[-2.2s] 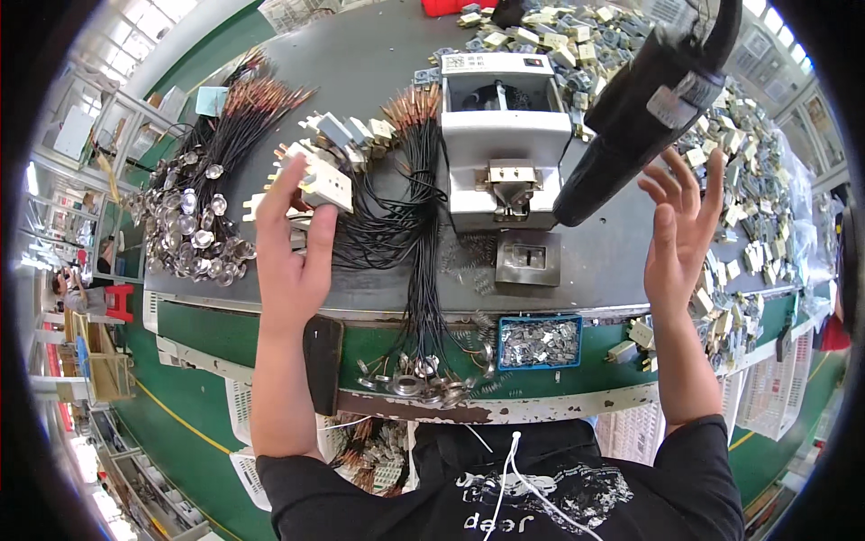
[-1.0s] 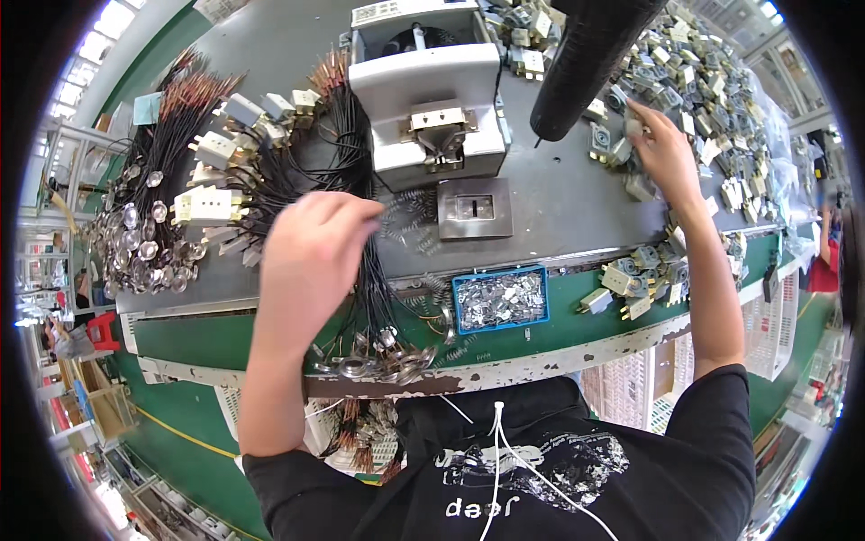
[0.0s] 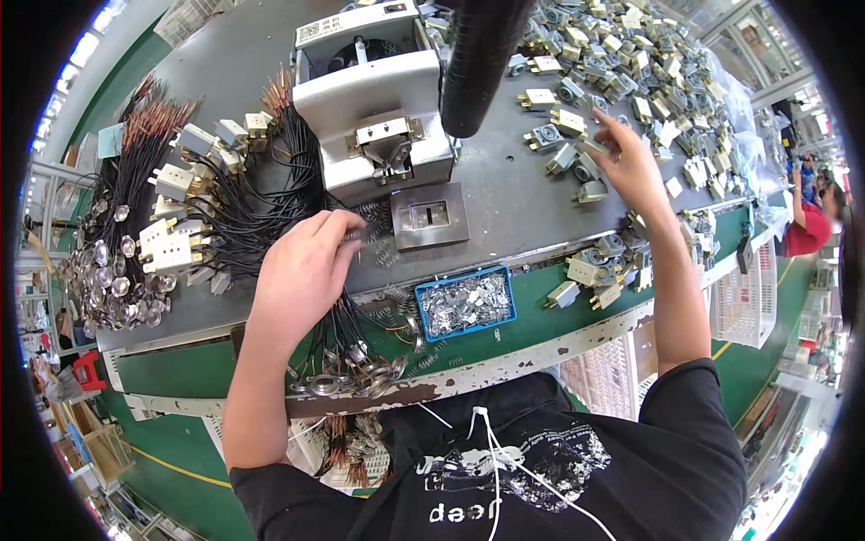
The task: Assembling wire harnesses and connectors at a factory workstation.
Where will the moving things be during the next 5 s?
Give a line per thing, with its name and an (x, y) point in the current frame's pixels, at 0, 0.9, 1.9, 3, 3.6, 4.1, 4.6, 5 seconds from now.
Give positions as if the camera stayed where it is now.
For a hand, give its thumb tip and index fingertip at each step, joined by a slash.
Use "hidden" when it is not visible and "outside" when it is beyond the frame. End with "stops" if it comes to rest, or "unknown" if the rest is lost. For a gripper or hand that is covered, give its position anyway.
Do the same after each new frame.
grey connector housing with brass tabs: (596, 146) (441, 215) (433, 210) stops
black wire with round metal cap: hidden hidden hidden hidden hidden (355, 369) (419, 314) (420, 268)
small coil spring: hidden (355, 239) (297, 229) hidden hidden hidden hidden hidden
left hand: (354, 250)/(351, 237) (346, 251)/(345, 232) (308, 239)/(302, 219) (306, 323)/(320, 313) (307, 320)/(315, 312) (303, 320)/(310, 313) (329, 321)/(331, 318) (329, 215)/(322, 206)
right hand: (597, 153)/(592, 110) (462, 233)/(436, 205) (386, 326)/(390, 310) (382, 316)/(362, 305) (340, 307)/(350, 294) (378, 315)/(352, 303) (439, 314)/(411, 308) (412, 280)/(397, 251)

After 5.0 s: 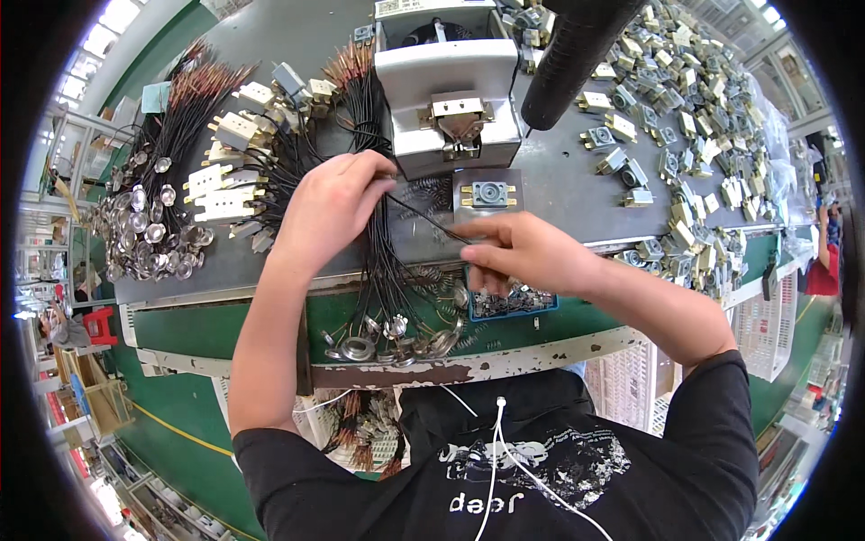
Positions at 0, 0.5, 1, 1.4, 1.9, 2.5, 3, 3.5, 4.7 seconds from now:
black wire with round metal cap: (473, 246) (526, 226) (527, 258) (525, 255) (548, 221) (526, 189) (515, 222) (493, 256) (487, 193)
black electric screwdriver: (570, 57) (570, 57) (570, 57) (570, 57) (570, 57) (570, 57) (570, 57) (570, 57) (564, 27)
left hand: (388, 184)/(382, 175) (439, 202)/(436, 187) (476, 198)/(478, 191) (479, 200)/(480, 188) (468, 238)/(469, 224) (472, 236)/(477, 220) (467, 242)/(456, 229) (472, 268)/(489, 232) (478, 207)/(482, 183)
right hand: (467, 256)/(451, 228) (516, 231)/(526, 213) (510, 263)/(498, 253) (509, 259)/(497, 257) (533, 245)/(526, 205) (545, 178)/(517, 158) (513, 238)/(498, 202) (550, 207)/(531, 166) outside

